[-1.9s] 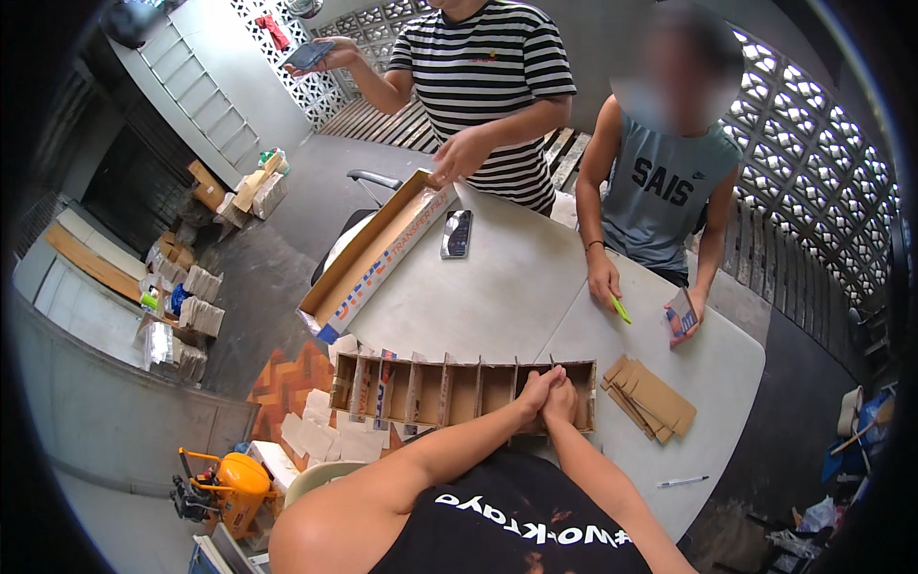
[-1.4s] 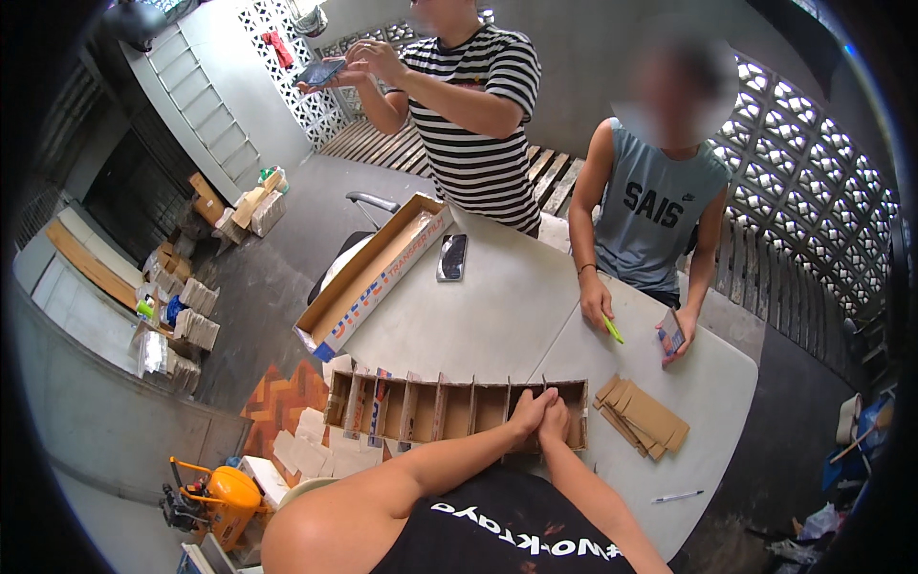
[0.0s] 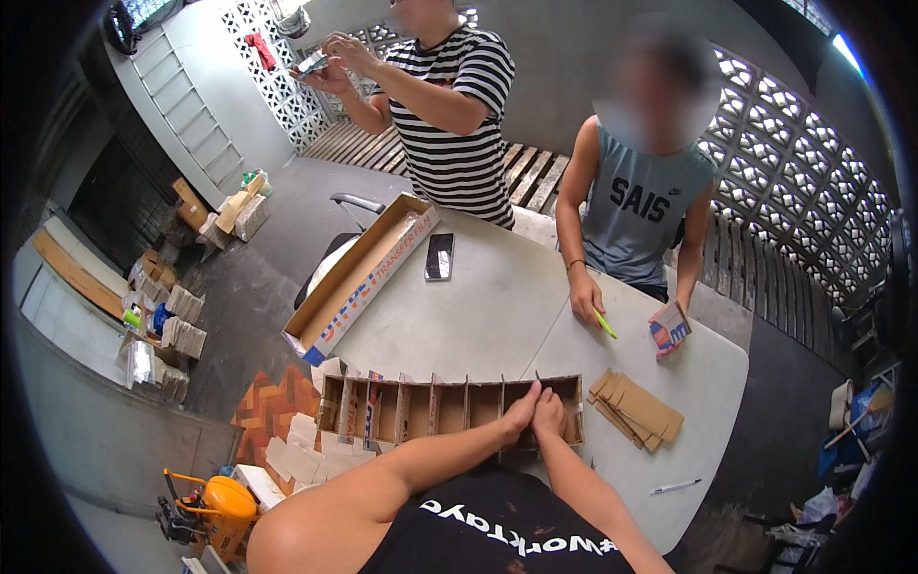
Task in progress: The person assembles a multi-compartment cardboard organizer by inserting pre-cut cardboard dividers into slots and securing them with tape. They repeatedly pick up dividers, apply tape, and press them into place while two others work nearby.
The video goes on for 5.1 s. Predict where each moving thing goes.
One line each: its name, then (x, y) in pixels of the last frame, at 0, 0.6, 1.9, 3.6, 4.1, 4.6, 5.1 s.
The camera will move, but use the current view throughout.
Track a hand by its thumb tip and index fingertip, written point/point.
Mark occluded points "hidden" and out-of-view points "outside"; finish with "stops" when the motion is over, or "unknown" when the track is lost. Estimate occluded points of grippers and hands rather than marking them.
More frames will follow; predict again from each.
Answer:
cardboard organizer with compartments: (450, 409) (450, 412) (480, 423) (480, 423) (480, 423) (480, 423) (461, 413)
left hand: (533, 380)/(548, 397) (548, 380)/(559, 395) (514, 347)/(519, 341) unknown
right hand: (547, 386)/(544, 397) (548, 389)/(545, 398) (623, 365)/(612, 366) unknown

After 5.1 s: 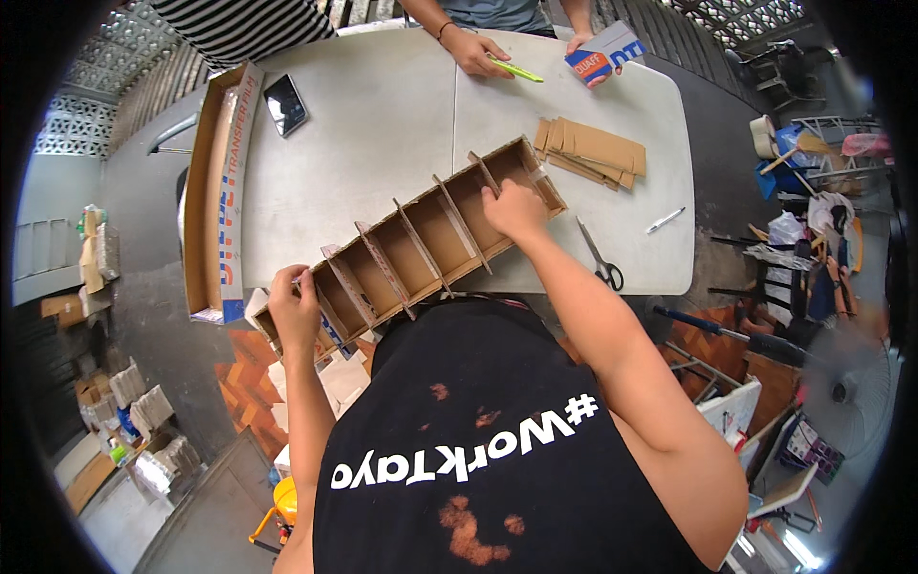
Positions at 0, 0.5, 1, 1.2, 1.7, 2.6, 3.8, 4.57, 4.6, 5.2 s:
cardboard organizer with compartments: (412, 247) (405, 256) (403, 243) (423, 235) (423, 235) (423, 235) (423, 235) (395, 259) stops
stack of brown cardboard dividers: (591, 152) (591, 152) (591, 152) (591, 152) (591, 152) (577, 168) (608, 160) (589, 161) stops
left hand: (301, 272)/(300, 270) (278, 259)/(275, 252) (239, 299)/(239, 295) (335, 231)/(338, 223) (562, 171)/(583, 122) (551, 183)/(538, 150) (579, 183)/(582, 159) (368, 243)/(352, 257) (374, 240)/(358, 255) (374, 256)/(361, 259)
right hand: (486, 191)/(503, 191) (495, 191)/(512, 200) (545, 346)/(549, 356) (517, 354)/(494, 359) (591, 321)/(592, 314) (592, 339)/(590, 337) (569, 376)/(570, 378) (487, 201)/(501, 199) (489, 203)/(503, 203) (490, 214)/(500, 214)

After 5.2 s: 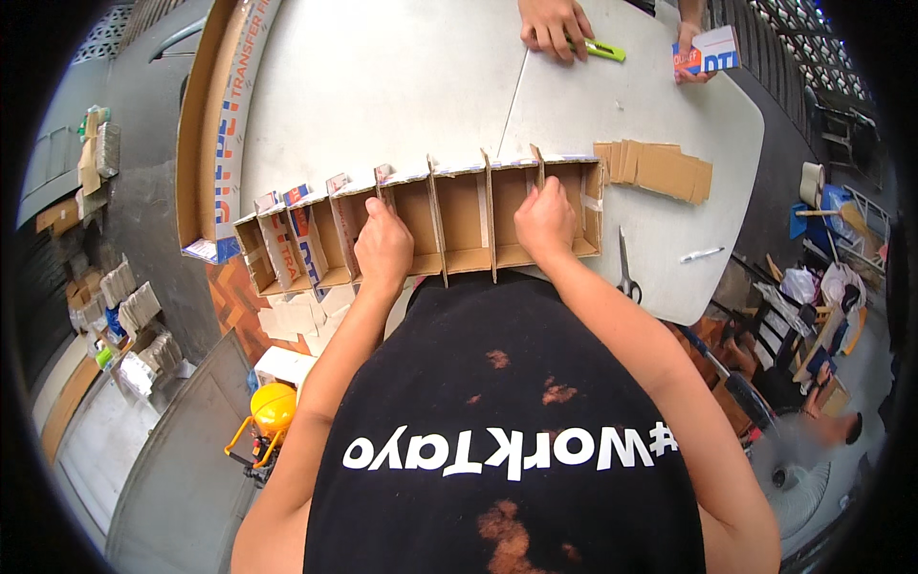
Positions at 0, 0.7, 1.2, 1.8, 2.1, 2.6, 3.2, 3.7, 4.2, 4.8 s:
cardboard organizer with compartments: (422, 220) (420, 210) (418, 214) (427, 203) (422, 215) (423, 210) (424, 221) (431, 218) (433, 203) (414, 201)
left hand: (392, 209)/(378, 209) (401, 198)/(392, 187) (443, 184)/(430, 187) (440, 177)/(430, 191) (436, 178)/(425, 190) (439, 181)/(417, 190) (402, 186)/(406, 182) (395, 182)/(432, 154) (395, 174)/(421, 128) (584, 290)/(598, 284)
right hand: (533, 190)/(543, 191) (536, 193)/(549, 183) (534, 205)/(547, 196) (588, 197)/(598, 198) (586, 197)/(594, 204) (581, 173)/(596, 145) (585, 187)/(596, 164) (583, 185)/(595, 165) (678, 278)/(679, 267) (561, 347)/(564, 343)

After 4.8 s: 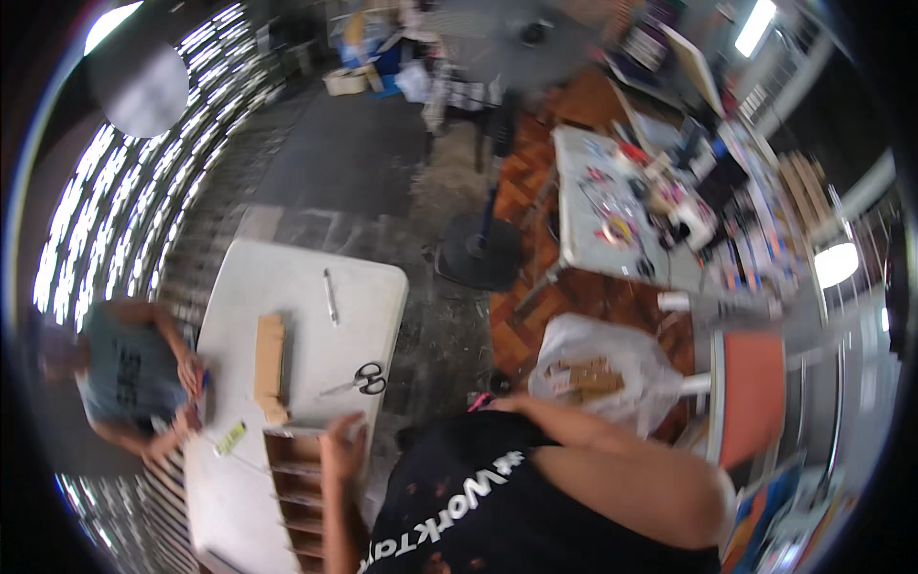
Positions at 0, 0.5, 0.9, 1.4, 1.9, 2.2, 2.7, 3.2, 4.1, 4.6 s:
cardboard organizer with compartments: (301, 509) (301, 509) (301, 509) (301, 509) (301, 509) (301, 509) (301, 509) (301, 509) (301, 509) (335, 528)
stack of brown cardboard dividers: (270, 367) (281, 351) (290, 346) (188, 459) outside outside outside outside outside outside
left hand: (361, 429)/(357, 415) (291, 363)/(269, 367) (297, 359)/(270, 342) (205, 470)/(182, 465) outside outside outside outside outside outside
right hand: (482, 398)/(487, 387) (596, 397)/(600, 397) (552, 393)/(554, 398) unknown

